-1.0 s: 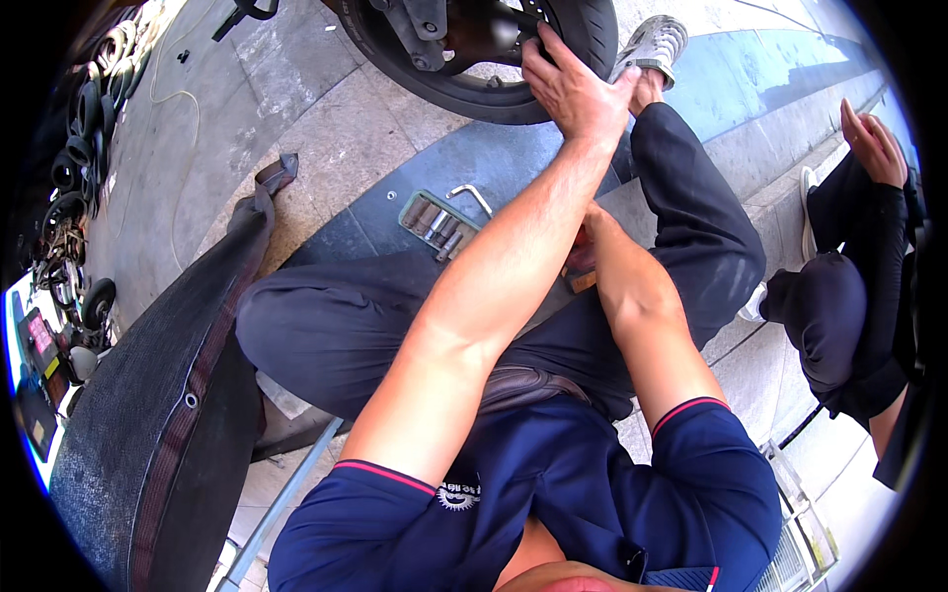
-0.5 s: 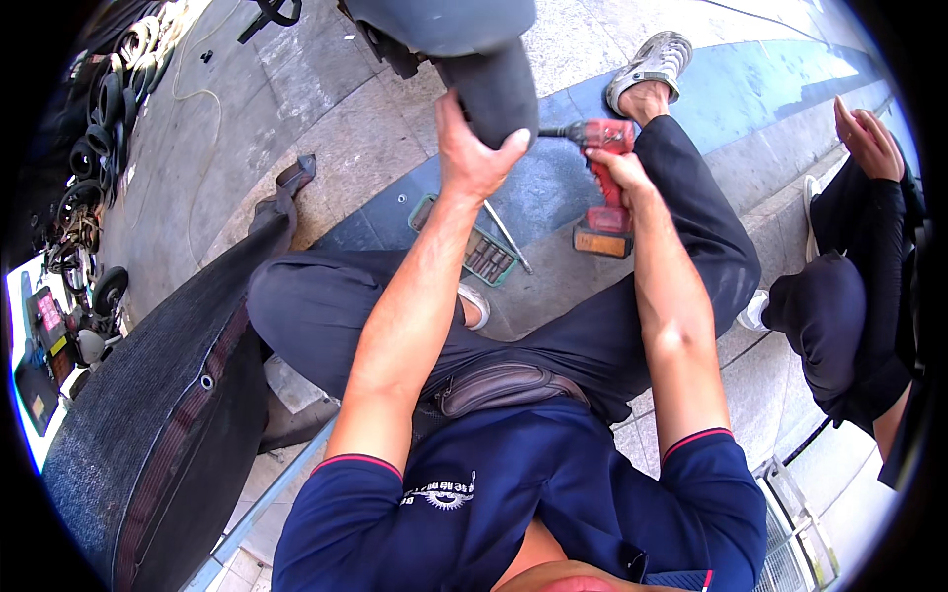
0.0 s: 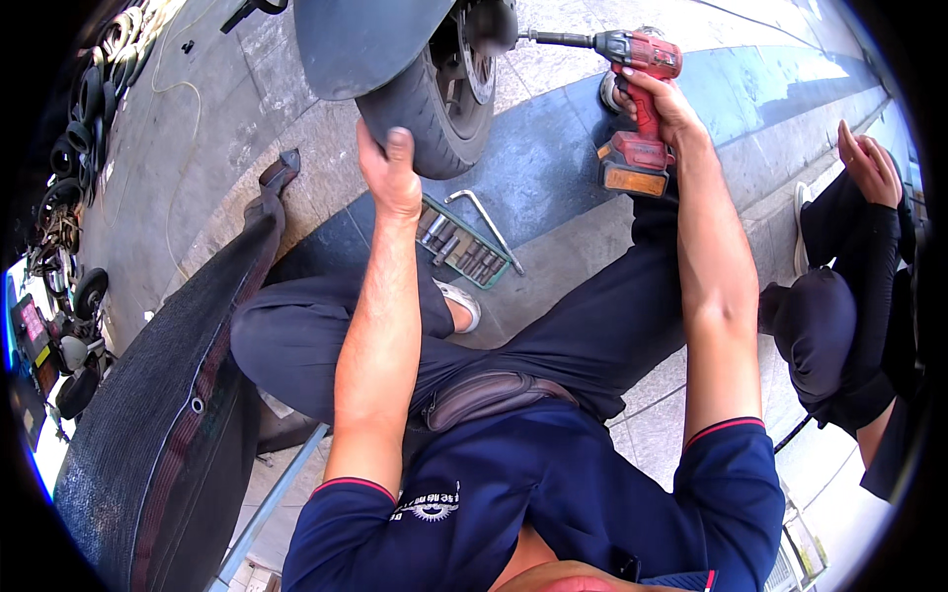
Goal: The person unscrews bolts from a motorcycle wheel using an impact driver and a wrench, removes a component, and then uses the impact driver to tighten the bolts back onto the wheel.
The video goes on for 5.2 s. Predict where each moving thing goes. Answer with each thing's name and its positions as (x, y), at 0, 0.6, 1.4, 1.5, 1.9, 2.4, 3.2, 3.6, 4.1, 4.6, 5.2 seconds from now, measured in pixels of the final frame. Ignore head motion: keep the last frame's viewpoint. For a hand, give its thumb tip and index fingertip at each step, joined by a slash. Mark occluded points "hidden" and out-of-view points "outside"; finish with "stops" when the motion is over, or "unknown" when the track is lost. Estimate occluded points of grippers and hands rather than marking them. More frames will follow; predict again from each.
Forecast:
red cordless impact driver: (641, 89) (646, 86) (649, 70) (647, 69) (648, 74) (648, 76) (651, 75) (645, 79) stops
silver L-shaped socket wrench: (487, 221) (495, 231) (386, 70) (381, 66) (397, 56) (405, 52) (404, 57) (397, 62) hidden hidden hidden
left hand: (378, 123)/(386, 94) (482, 206)/(464, 217) (366, 81)/(382, 94) (360, 76)/(379, 90) (393, 60)/(394, 71) (411, 74)/(399, 77) (408, 74)/(399, 72) (406, 77)/(396, 77) (399, 75)/(393, 71) (401, 73)/(393, 59) (398, 84)/(387, 61)
right hand: (625, 72)/(622, 75) (629, 71)/(625, 79) (637, 57)/(622, 70) (637, 58)/(623, 70) (639, 63)/(622, 75) (640, 64)/(632, 77) (638, 64)/(635, 77) (633, 66)/(633, 79) (629, 67)/(629, 80) (625, 67)/(627, 85) (621, 66)/(626, 81)

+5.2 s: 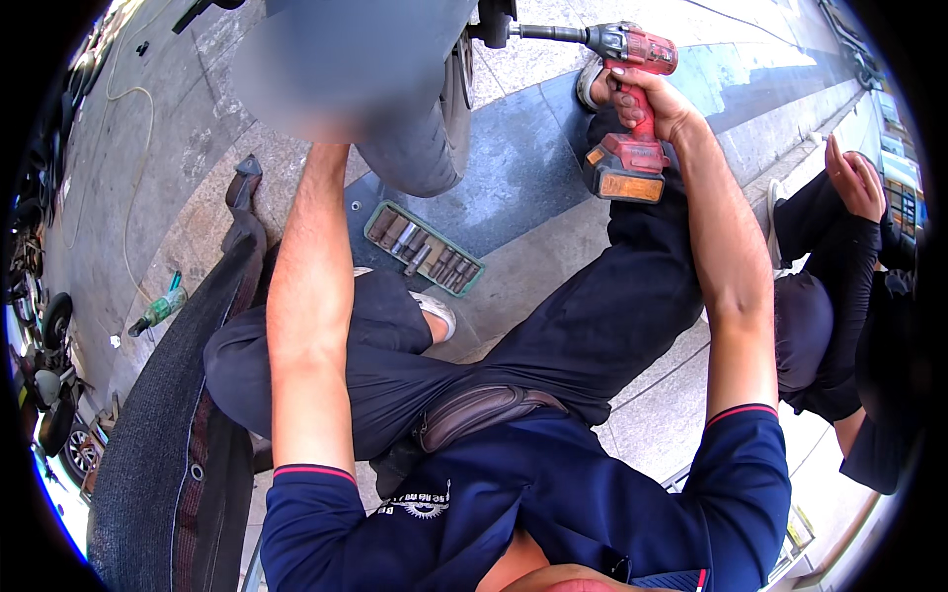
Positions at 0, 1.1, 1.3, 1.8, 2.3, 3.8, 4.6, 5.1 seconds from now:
red cordless impact driver: (637, 83) (637, 85) (637, 86) (635, 84) (637, 85) (511, 241) stops
silver L-shaped socket wrench: hidden hidden hidden hidden hidden (431, 88) (433, 113) (449, 106)
motorcycle front wheel with gray fender: (410, 93) (410, 93) (410, 93) (410, 93) (410, 93) (455, 42) stops
left hand: (367, 83)/(355, 57) (367, 81)/(356, 60) (368, 81)/(357, 62) (366, 82)/(356, 66) (368, 81)/(360, 69) (453, 100)/(439, 107) (154, 191)/(173, 158) (104, 232)/(113, 186)

